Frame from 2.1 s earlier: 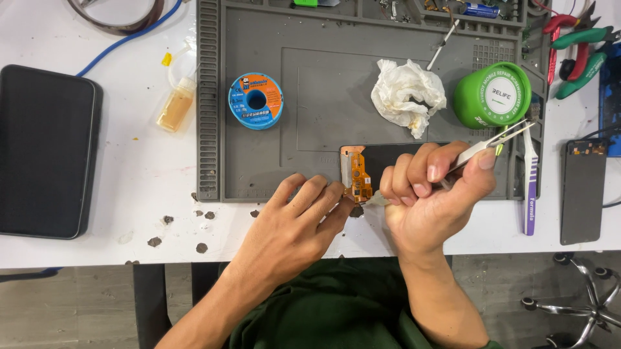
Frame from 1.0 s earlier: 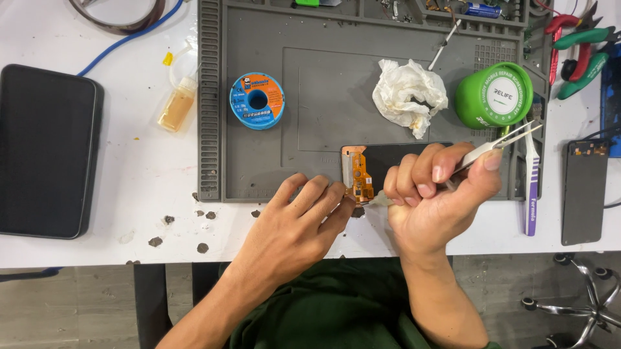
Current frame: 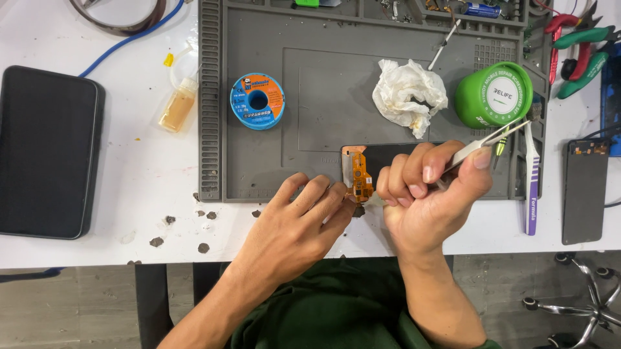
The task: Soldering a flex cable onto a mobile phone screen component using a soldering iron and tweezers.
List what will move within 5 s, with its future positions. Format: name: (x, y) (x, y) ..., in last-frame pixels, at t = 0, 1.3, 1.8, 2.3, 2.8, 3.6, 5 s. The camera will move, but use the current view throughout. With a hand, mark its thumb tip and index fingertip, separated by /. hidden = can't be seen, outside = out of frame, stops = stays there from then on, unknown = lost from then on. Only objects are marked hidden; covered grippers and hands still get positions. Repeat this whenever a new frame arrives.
translucent flux syringe: (411, 190) (338, 34) (338, 34) (338, 34) (333, 18) outside (335, 46)
silver metal tweezers: (477, 147) (279, 43) (279, 43) (279, 43) (300, 16) outside (403, 79)
small open solder paste jar: hidden hidden hidden hidden hidden outside (325, 61)
left hand: (343, 203)/(348, 200) (286, 197)/(323, 188) unknown
right hand: (483, 150)/(430, 180) (427, 24)/(428, 14) (565, 132)/(570, 125) (491, 158)/(491, 153) (299, 45)/(297, 24) outside (404, 73)/(398, 69)

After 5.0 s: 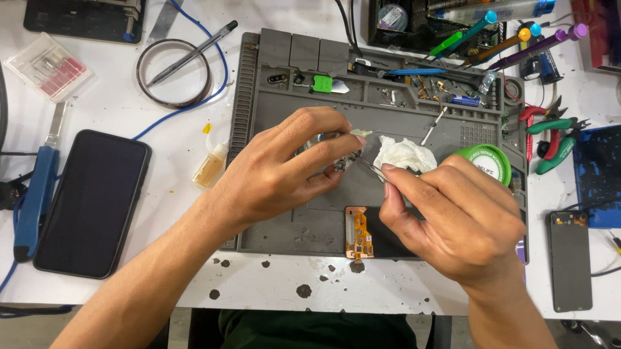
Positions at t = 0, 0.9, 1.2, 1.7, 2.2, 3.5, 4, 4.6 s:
silver metal tweezers: (393, 177) (387, 181) (389, 182) (387, 182) (387, 180) (402, 274) stops
small open solder paste jar: (335, 157) (334, 156) (335, 156) (337, 157) (340, 159) (331, 123) stops
left hand: (336, 150)/(357, 142) (330, 150)/(357, 145) (334, 153)/(357, 143) (340, 154)/(357, 144) (344, 155)/(358, 146) (339, 129)/(339, 112) (336, 127)/(336, 110) (336, 124)/(335, 110)
right hand: (392, 178)/(389, 171) (387, 173)/(384, 169) (386, 173)/(383, 169) (384, 171)/(382, 170) (381, 174)/(380, 170) (397, 273)/(396, 266) (392, 274)/(392, 267) (393, 276)/(392, 268)

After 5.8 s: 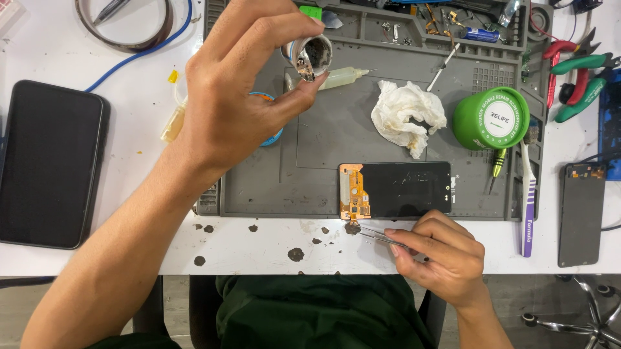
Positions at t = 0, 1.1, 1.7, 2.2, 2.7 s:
silver metal tweezers: (400, 243) (442, 91) (391, 97) stops
small open solder paste jar: (310, 54) (330, 87) hidden hidden hidden
left hand: (318, 59)/(315, 34) (341, 98)/(342, 55) outside outside (300, 40)/(296, 16)
right hand: (392, 240)/(391, 232) (442, 91)/(443, 77) (454, 59)/(463, 24) unknown

